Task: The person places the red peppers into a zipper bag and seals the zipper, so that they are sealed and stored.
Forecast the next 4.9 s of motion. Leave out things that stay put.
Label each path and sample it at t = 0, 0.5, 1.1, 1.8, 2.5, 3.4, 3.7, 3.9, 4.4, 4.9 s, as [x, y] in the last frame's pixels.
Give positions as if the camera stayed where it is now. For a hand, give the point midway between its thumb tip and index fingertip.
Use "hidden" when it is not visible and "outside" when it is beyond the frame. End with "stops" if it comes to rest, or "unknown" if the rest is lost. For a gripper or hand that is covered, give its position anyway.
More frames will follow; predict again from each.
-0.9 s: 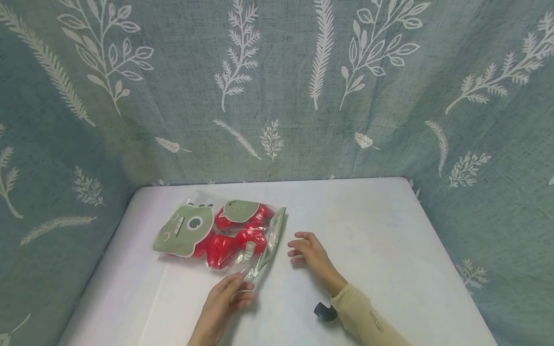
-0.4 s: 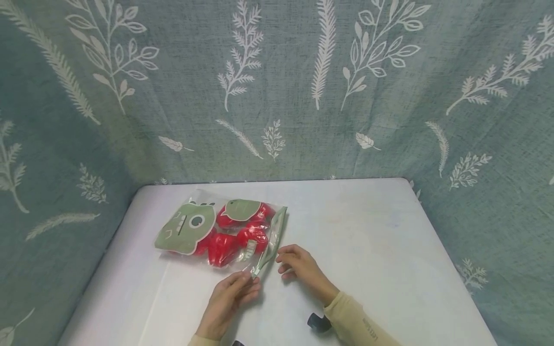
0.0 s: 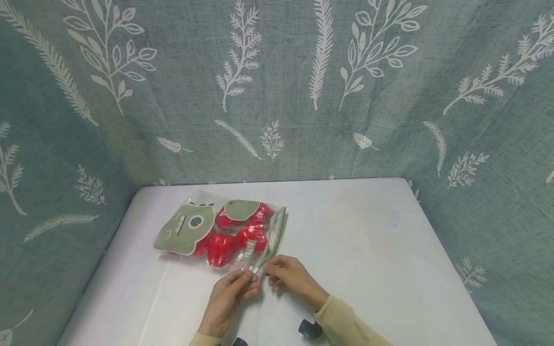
right hand: [257, 266] [248, 270] [248, 268] [251, 263] [253, 256] [259, 244] [261, 241] [262, 239] [265, 232] [268, 226]

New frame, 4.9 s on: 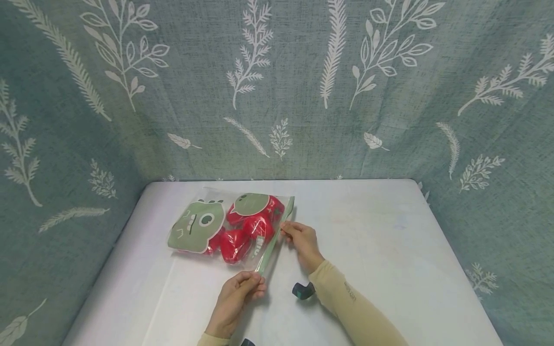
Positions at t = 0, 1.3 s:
right hand: [275, 224] [292, 198]

